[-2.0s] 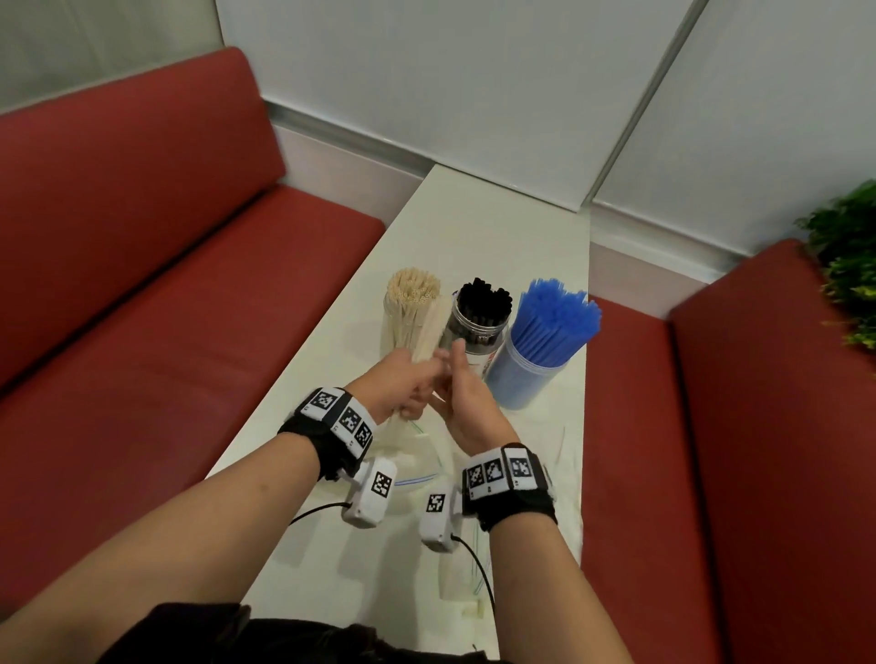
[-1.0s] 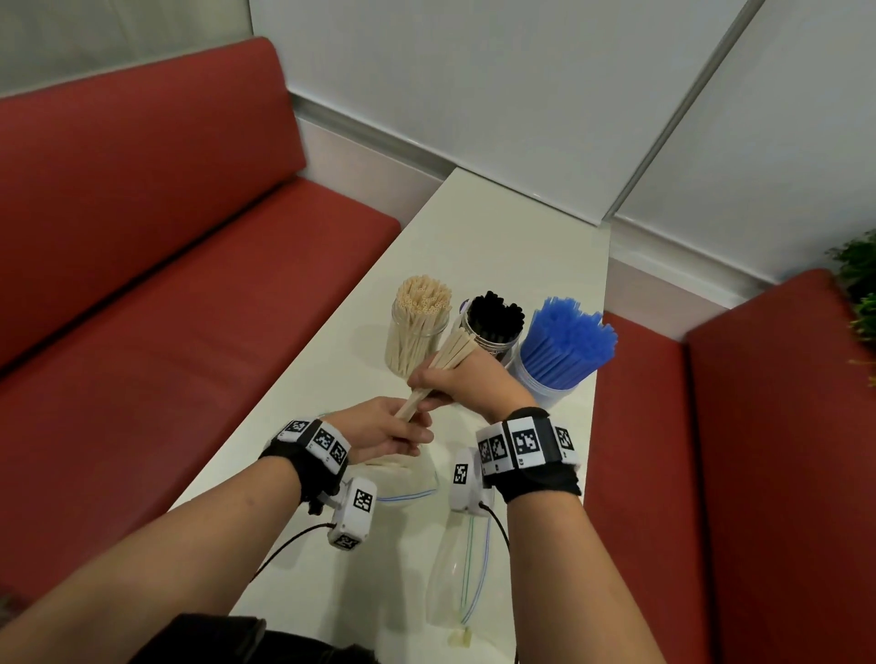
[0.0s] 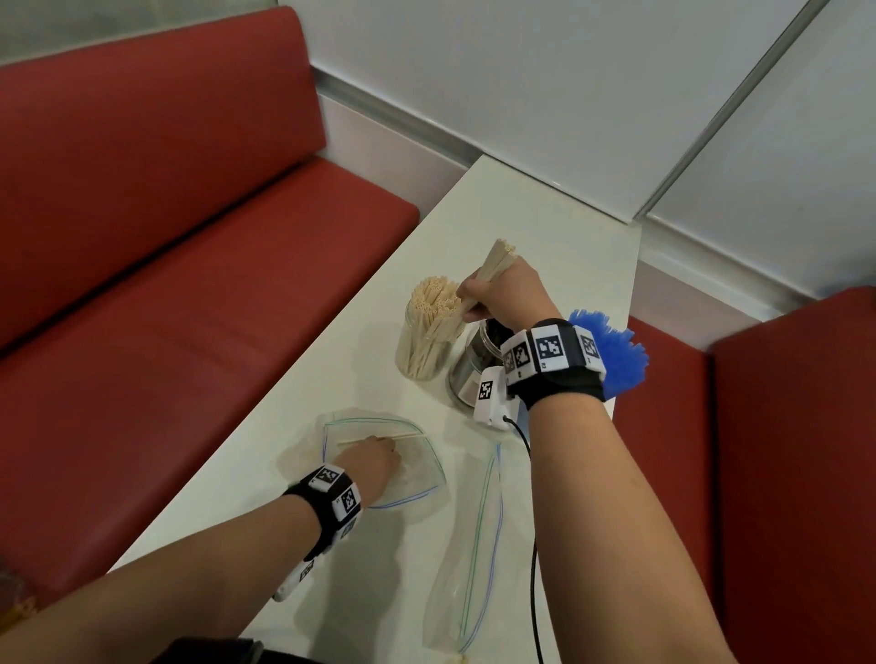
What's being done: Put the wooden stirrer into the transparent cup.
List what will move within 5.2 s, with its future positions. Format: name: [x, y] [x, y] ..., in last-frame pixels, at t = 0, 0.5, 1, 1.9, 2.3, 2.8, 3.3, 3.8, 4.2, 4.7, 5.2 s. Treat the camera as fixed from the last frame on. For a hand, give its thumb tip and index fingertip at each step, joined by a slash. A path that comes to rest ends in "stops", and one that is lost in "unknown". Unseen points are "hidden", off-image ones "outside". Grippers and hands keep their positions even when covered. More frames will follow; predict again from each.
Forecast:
bundle of wooden stirrers: [479, 282] [454, 306] hidden hidden hidden hidden hidden hidden hidden hidden hidden
bundle of wooden stirrers: hidden hidden hidden hidden [391, 486] [408, 462] [401, 380] [430, 381] [444, 420] [430, 413] [436, 390]
clear zip bag with white label: [376, 461] [378, 467] [375, 465] [357, 480] [359, 483] [389, 473] [396, 519] stops
left hand: [379, 464]/[390, 457] [383, 471]/[382, 465] [382, 464]/[383, 460] [356, 470]/[382, 458] [355, 473]/[372, 468] [397, 461]/[416, 446] [441, 351]/[422, 315] [469, 387]/[445, 406] [464, 468]/[429, 472] [427, 438]/[418, 454] [400, 427]/[408, 457]
right hand: [463, 292]/[466, 295] [446, 302]/[450, 311] [410, 322]/[437, 283] [404, 477]/[400, 479] [423, 505]/[418, 492] [447, 490]/[449, 469] [458, 456]/[452, 438] [479, 374]/[420, 391] [442, 349]/[453, 392] [408, 365]/[427, 395] [424, 388]/[429, 382]

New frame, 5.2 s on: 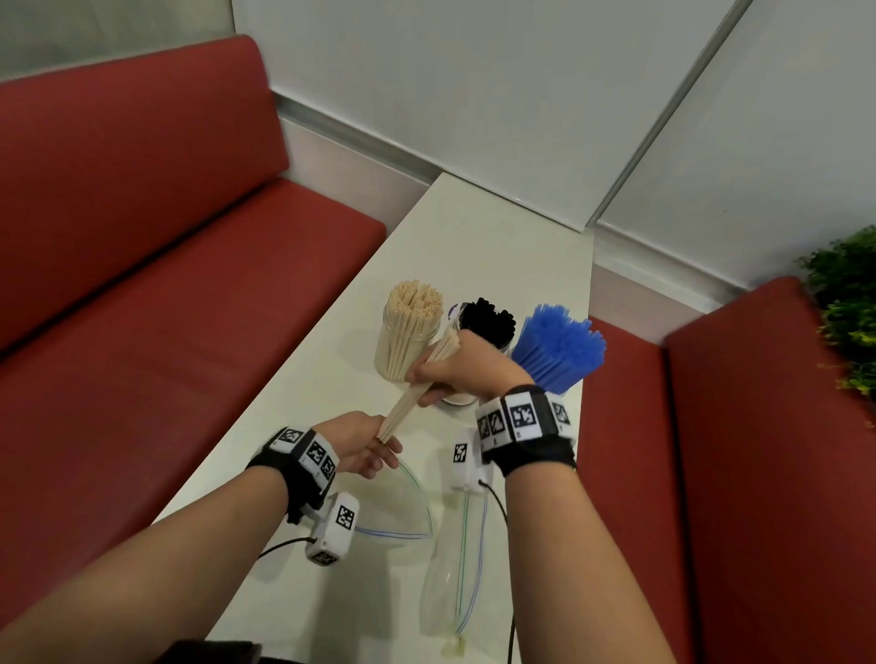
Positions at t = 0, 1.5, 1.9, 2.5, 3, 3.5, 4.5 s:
bundle of wooden stirrers: hidden hidden hidden [355, 446] [404, 423] [415, 377] [438, 333]
clear zip bag with white label: [383, 500] [362, 462] [361, 476] [366, 476] [375, 497] [375, 497] [350, 488]
left hand: [386, 424]/[396, 452] [370, 473]/[371, 464] [374, 477]/[368, 472] [378, 448]/[359, 451] [417, 440]/[427, 423] [402, 380]/[420, 409] [364, 442]/[354, 463]
right hand: [409, 380]/[413, 376] [401, 315]/[404, 284] [381, 461]/[387, 477] [414, 492]/[411, 467] [384, 398]/[381, 404] [410, 320]/[412, 355] [435, 324]/[439, 323]

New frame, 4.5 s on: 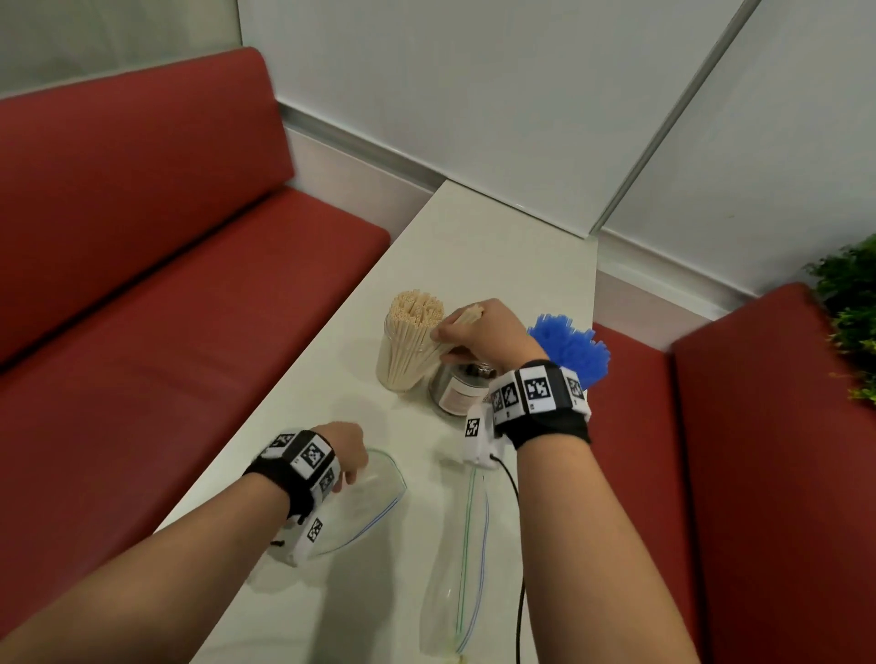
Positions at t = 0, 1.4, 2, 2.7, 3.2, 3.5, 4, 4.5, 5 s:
clear zip bag with white label: [349, 502] [335, 496] [337, 500] [305, 513] [351, 418] [379, 422] [365, 369] [381, 353] [376, 372]
left hand: [364, 454]/[353, 476] [353, 507]/[354, 478] [351, 523]/[351, 473] [355, 542]/[341, 469] [388, 441]/[364, 427] [349, 483]/[332, 449] [392, 326]/[398, 351] [324, 279]/[352, 285] [364, 342]/[376, 344]
right hand: [435, 336]/[440, 335] [406, 272]/[429, 255] [412, 324]/[398, 287] [391, 447]/[392, 455] [433, 389]/[430, 391] [468, 380]/[459, 365] [408, 368]/[410, 368] [498, 367]/[492, 378] [465, 348]/[451, 360]

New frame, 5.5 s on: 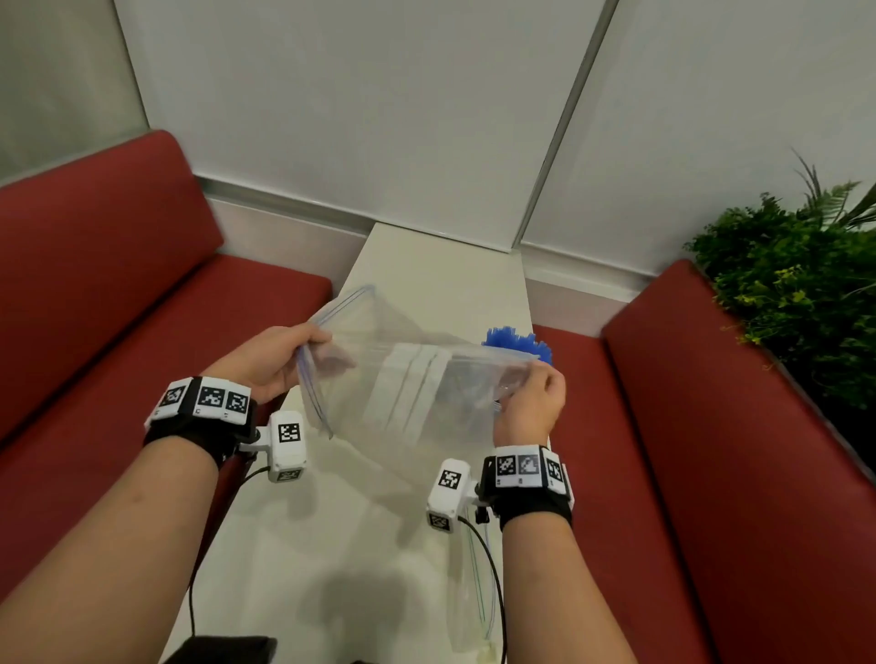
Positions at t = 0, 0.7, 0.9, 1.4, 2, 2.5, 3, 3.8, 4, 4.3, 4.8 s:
clear zip bag with white label: [411, 393] [413, 403] [401, 375] [441, 366] [447, 345] [402, 397] [390, 461] [384, 393] [419, 382] [427, 369] [425, 411]
left hand: [330, 341]/[345, 350] [326, 276]/[344, 309] [328, 275]/[358, 284] [376, 347]/[383, 352] [348, 337]/[356, 340] [380, 261]/[350, 310] [404, 305]/[349, 334] [312, 249]/[342, 264] [373, 357]/[380, 358] [351, 338]/[366, 332] [379, 376]/[391, 364]
right hand: [536, 368]/[527, 361] [542, 359]/[531, 366] [481, 368]/[460, 382] [535, 354]/[514, 359] [530, 354]/[507, 374] [456, 449]/[460, 456] [411, 350]/[406, 337] [464, 386]/[461, 384] [509, 358]/[490, 358] [492, 395]/[484, 380] [527, 469]/[490, 446]

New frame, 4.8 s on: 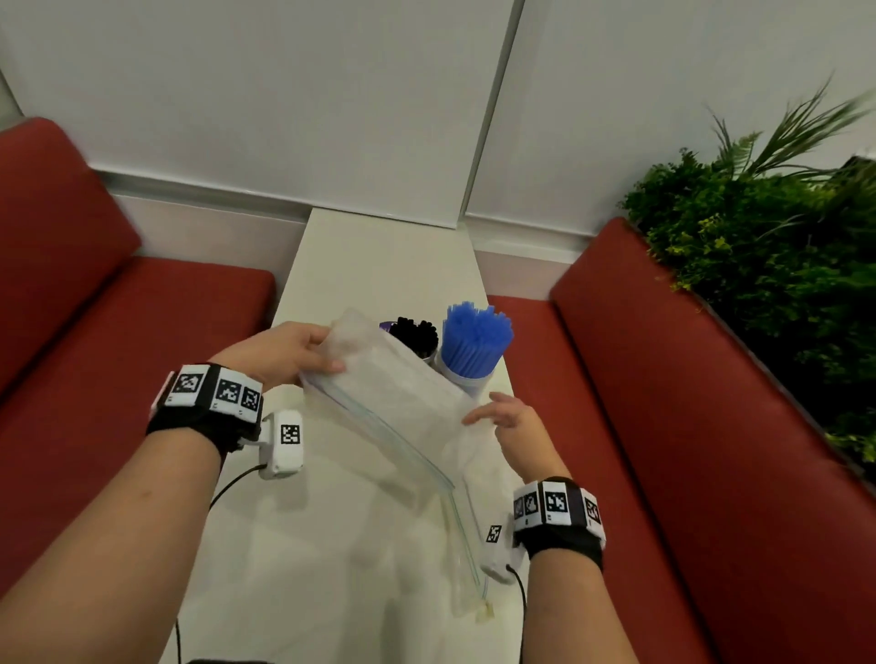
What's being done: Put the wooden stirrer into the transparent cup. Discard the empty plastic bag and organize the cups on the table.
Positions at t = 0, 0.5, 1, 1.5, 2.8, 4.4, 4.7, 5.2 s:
clear zip bag with white label: [397, 397] [509, 415] [482, 486] [403, 535] outside outside outside hidden
clear zip bag: [472, 527] [472, 527] [493, 513] [413, 563] outside outside outside hidden
left hand: [345, 369]/[356, 354] [464, 347]/[468, 319] [473, 526]/[436, 482] [388, 557]/[362, 553] outside outside outside [181, 451]/[195, 452]
right hand: [503, 437]/[466, 421] [533, 420]/[526, 419] [486, 518]/[531, 480] [401, 583]/[436, 544] outside outside [132, 648]/[128, 648] [184, 460]/[186, 451]

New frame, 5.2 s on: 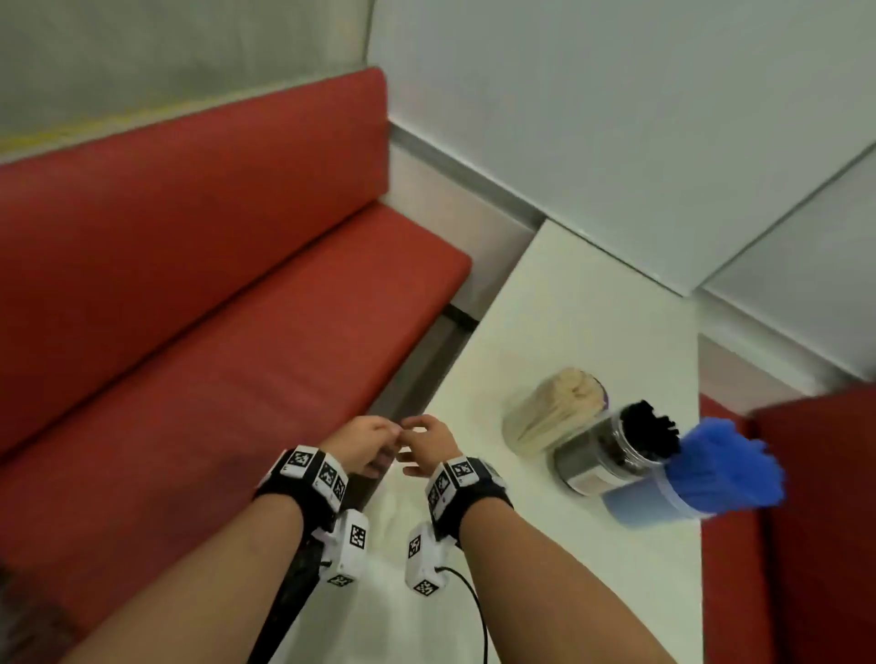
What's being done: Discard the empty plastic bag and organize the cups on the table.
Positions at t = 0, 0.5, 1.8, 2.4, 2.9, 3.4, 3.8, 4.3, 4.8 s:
transparent cup of wooden stirrers: [553, 412] [557, 408] [582, 419] [582, 419] [582, 419] [573, 400] [578, 364] [585, 331] [611, 322]
clear jar of black straws: [612, 450] [612, 450] [610, 368] [606, 364] [614, 362] [612, 361] [612, 361] [612, 361] [632, 367]
cup of blue straws: [694, 478] [680, 474] [664, 394] [661, 385] [671, 385] stops
left hand: [396, 430]/[406, 437] [599, 439]/[613, 437] [655, 360]/[650, 367] [653, 357]/[649, 358] [649, 334]/[658, 338] [532, 420]/[533, 378] [553, 373]/[559, 340] [571, 343]/[564, 306] [704, 320]/[710, 312]
right hand: [397, 441]/[398, 431] [664, 515]/[686, 523] [693, 412]/[700, 404] [694, 406]/[695, 405] [670, 432]/[670, 422] [546, 433]/[572, 395] [561, 387]/[571, 371] [565, 362]/[571, 353] [674, 411]/[709, 417]

